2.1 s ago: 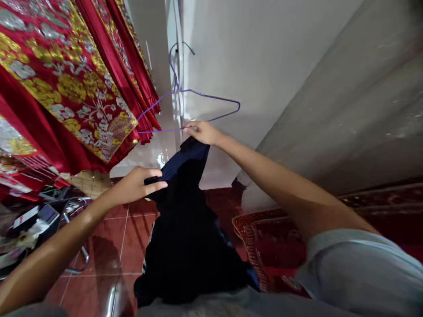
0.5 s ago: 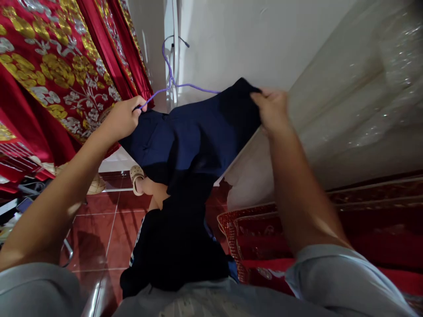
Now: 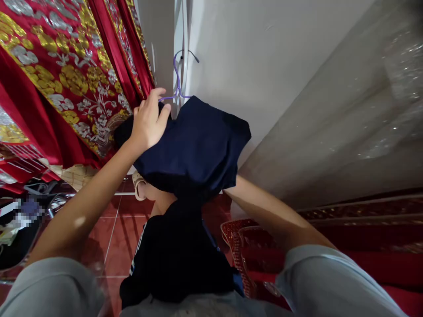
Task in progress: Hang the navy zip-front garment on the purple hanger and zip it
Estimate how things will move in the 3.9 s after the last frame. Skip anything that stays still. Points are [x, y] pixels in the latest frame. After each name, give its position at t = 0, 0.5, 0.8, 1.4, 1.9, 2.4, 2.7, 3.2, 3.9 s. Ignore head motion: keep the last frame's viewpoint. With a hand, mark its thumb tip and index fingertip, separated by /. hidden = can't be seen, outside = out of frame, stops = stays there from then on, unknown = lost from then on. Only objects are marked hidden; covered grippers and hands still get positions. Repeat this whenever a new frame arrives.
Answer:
navy zip-front garment: [188, 167] [188, 154] [191, 141] [137, 213] [181, 164] [177, 169] [171, 174] [180, 171] [179, 169]
purple wire hanger: [178, 95] [179, 90] [147, 75] [126, 156] [191, 75] [193, 98] stops
left hand: [165, 105]/[165, 98] [141, 126]/[143, 126] [140, 111]/[138, 110] [167, 151]/[174, 154] [148, 166]/[152, 162] unknown

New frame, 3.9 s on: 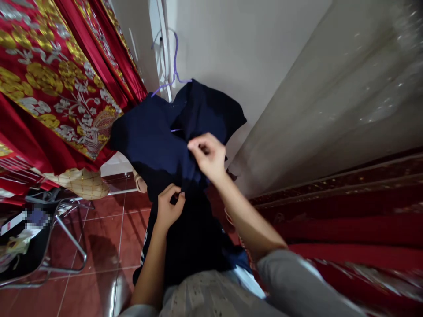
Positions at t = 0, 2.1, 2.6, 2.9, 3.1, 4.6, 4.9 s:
navy zip-front garment: [173, 163] [172, 190] [171, 173] [182, 189] [180, 182] [185, 159] [184, 156]
purple wire hanger: [174, 82] [174, 82] [174, 82] [177, 95] [193, 87] [171, 79] [162, 82]
left hand: [184, 194]/[182, 202] [152, 141]/[161, 140] [156, 173]/[142, 175] [170, 199]/[163, 198] [145, 182]/[145, 185] [146, 87]/[145, 91] [135, 89]/[129, 100]
right hand: [190, 143]/[190, 148] [162, 146]/[155, 153] [193, 103]/[188, 97] [183, 125]/[192, 133] [205, 122]/[214, 128] unknown

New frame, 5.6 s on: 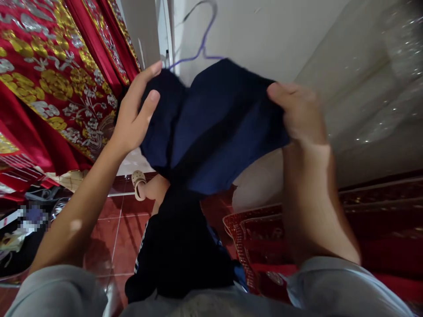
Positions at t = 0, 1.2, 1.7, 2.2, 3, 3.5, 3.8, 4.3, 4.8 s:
navy zip-front garment: [195, 150] [170, 167] [182, 169] [184, 171] [171, 177] [173, 178] [174, 173] [174, 173] [176, 167]
purple wire hanger: [202, 56] [148, 75] [175, 82] [175, 89] [171, 95] stops
left hand: [158, 89]/[164, 67] [87, 132]/[85, 119] [177, 175]/[176, 156] [185, 194]/[181, 195] [177, 209]/[179, 207] [175, 210]/[181, 210] [167, 204]/[163, 199] [186, 208]/[187, 209] [185, 194]/[188, 191]
right hand: [260, 86]/[252, 102] [234, 79]/[213, 92] [264, 94]/[236, 104] [269, 106]/[267, 97] [182, 210]/[183, 203] [185, 206]/[185, 208] [191, 203]/[192, 209] [194, 193]/[195, 200] [190, 89]/[190, 97]

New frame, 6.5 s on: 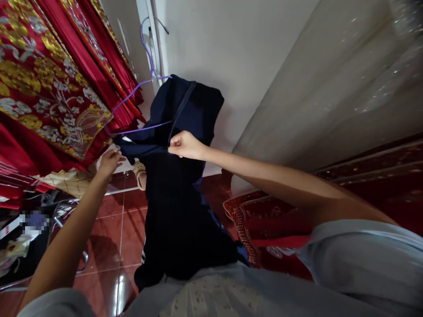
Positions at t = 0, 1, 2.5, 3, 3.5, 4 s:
navy zip-front garment: [172, 167] [177, 178] [174, 170] [164, 170] [177, 150] [178, 148]
purple wire hanger: [153, 85] [153, 85] [174, 80] [166, 81] [149, 78] [152, 82]
left hand: [121, 149]/[122, 155] [158, 166]/[153, 173] [130, 158]/[127, 166] [148, 111]/[148, 106] [125, 91]/[125, 92] [125, 106]/[125, 111]
right hand: [171, 151]/[177, 155] [173, 108]/[168, 109] [184, 122]/[202, 128] [175, 128]/[184, 139] unknown

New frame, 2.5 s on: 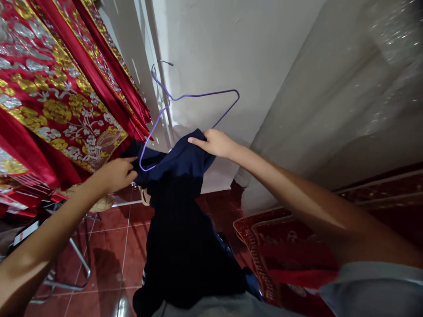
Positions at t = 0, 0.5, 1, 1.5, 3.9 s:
navy zip-front garment: [177, 185] [167, 185] [181, 165] [181, 164] [168, 174]
purple wire hanger: [176, 107] [168, 109] [155, 106] [156, 109] [165, 107]
left hand: [136, 172]/[134, 179] [153, 132]/[154, 127] [135, 115]/[135, 115] [134, 128]/[134, 130] unknown
right hand: [187, 140]/[204, 146] [178, 145]/[187, 156] unknown

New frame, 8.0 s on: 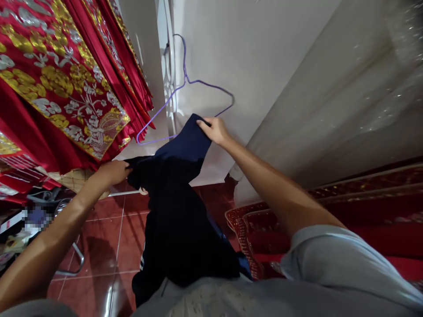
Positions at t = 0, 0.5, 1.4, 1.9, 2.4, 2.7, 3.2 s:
navy zip-front garment: [175, 180] [180, 175] [197, 150] [194, 149] [192, 143] [187, 136] [161, 186]
purple wire hanger: [188, 92] [197, 89] [183, 78] [184, 82] [187, 65] [186, 31] [160, 147]
left hand: [134, 171]/[130, 175] [144, 145]/[139, 151] [153, 106]/[154, 109] [153, 110]/[152, 103] [155, 112]/[154, 92] [167, 99]/[169, 77] [149, 164]/[154, 158]
right hand: [198, 121]/[206, 130] [214, 127]/[226, 135] unknown

